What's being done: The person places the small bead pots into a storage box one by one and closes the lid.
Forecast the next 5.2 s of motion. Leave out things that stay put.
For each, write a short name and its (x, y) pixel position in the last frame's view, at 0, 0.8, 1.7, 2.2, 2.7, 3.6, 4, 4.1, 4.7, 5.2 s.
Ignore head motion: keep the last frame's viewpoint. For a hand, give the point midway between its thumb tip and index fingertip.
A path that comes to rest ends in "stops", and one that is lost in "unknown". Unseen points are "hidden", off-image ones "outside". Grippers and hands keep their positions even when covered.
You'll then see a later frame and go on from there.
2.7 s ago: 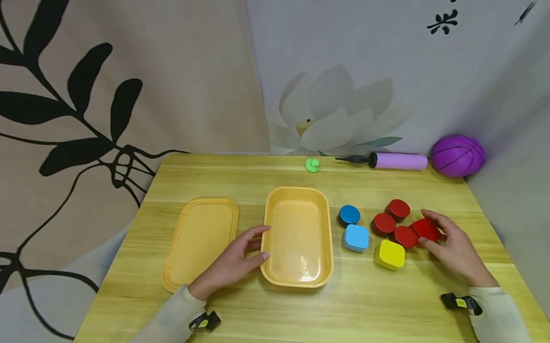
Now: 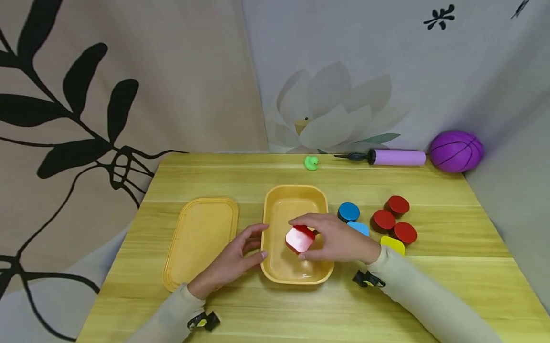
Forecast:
red square bead pot: (300, 239) (279, 262) stops
red round bead pot: (404, 233) (404, 233) (404, 233) (404, 233) (404, 233) (404, 233) (404, 233) (404, 232) (406, 231) (415, 222)
right hand: (290, 239) (271, 262) (302, 229) (345, 210) (384, 203) (408, 215) (403, 227) (402, 228) (401, 230) (411, 222)

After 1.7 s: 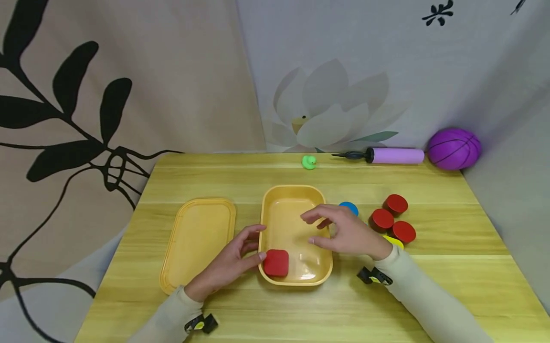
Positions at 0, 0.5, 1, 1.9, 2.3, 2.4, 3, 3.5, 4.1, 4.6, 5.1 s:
red round bead pot: (403, 232) (403, 232) (403, 232) (403, 232) (403, 232) (403, 231) (405, 230) (413, 221) (373, 214) (331, 226) (306, 243)
right hand: (300, 230) (343, 210) (383, 202) (406, 214) (402, 226) (401, 227) (400, 229) (410, 221) (368, 212) (326, 225) (299, 242)

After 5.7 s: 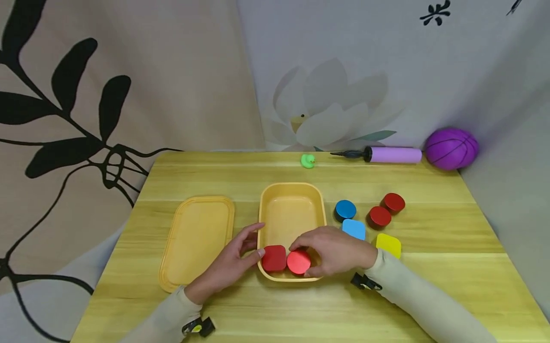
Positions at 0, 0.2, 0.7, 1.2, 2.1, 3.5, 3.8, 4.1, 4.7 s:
right hand: (292, 263) (292, 263) (291, 263) (297, 248) (343, 209) (383, 192) stops

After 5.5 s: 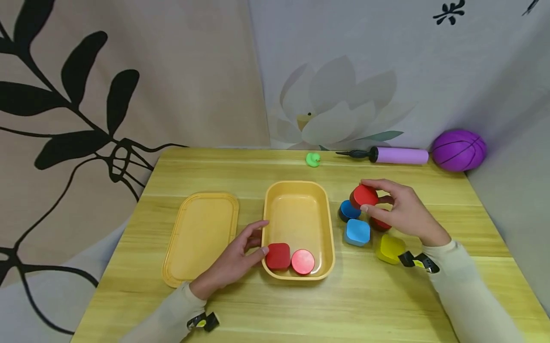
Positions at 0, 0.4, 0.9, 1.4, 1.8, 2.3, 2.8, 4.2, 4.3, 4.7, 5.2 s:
red round bead pot: (364, 197) (327, 203) (294, 215) (281, 229) (278, 234) stops
red round bead pot: (380, 222) (380, 222) (380, 222) (380, 222) (380, 222) (380, 222) (380, 222) (383, 220) (383, 220) (382, 218) (380, 210)
right hand: (357, 194) (318, 202) (284, 214) (271, 229) (268, 234) (275, 223) (303, 211) (379, 217) (378, 218) (377, 215) (375, 208)

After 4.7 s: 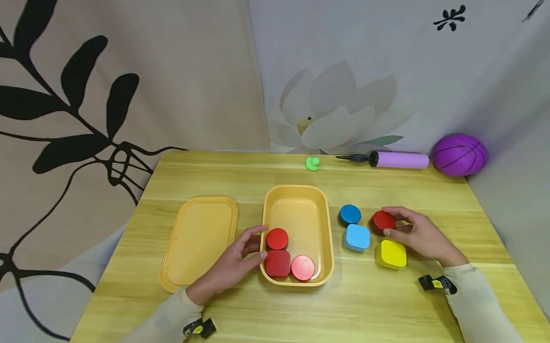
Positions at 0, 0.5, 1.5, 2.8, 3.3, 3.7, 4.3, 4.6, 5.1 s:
red round bead pot: (382, 223) (379, 215) (343, 211) (298, 242) stops
right hand: (377, 220) (375, 213) (337, 211) (291, 243) (291, 242) (301, 230) (335, 222) (355, 222) (381, 235)

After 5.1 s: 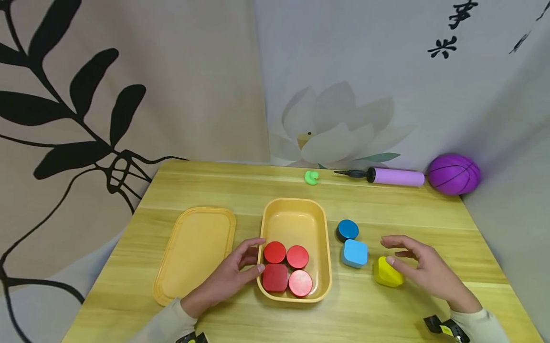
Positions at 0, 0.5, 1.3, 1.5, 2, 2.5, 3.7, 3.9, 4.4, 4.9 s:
yellow square bead pot: (388, 272) (390, 271) (390, 262) (389, 255) (375, 237) (351, 225) (281, 225) (278, 228) stops
right hand: (378, 248) (380, 269) (382, 261) (380, 255) (367, 236) (343, 223) (274, 227) (271, 229) (271, 229) (275, 223)

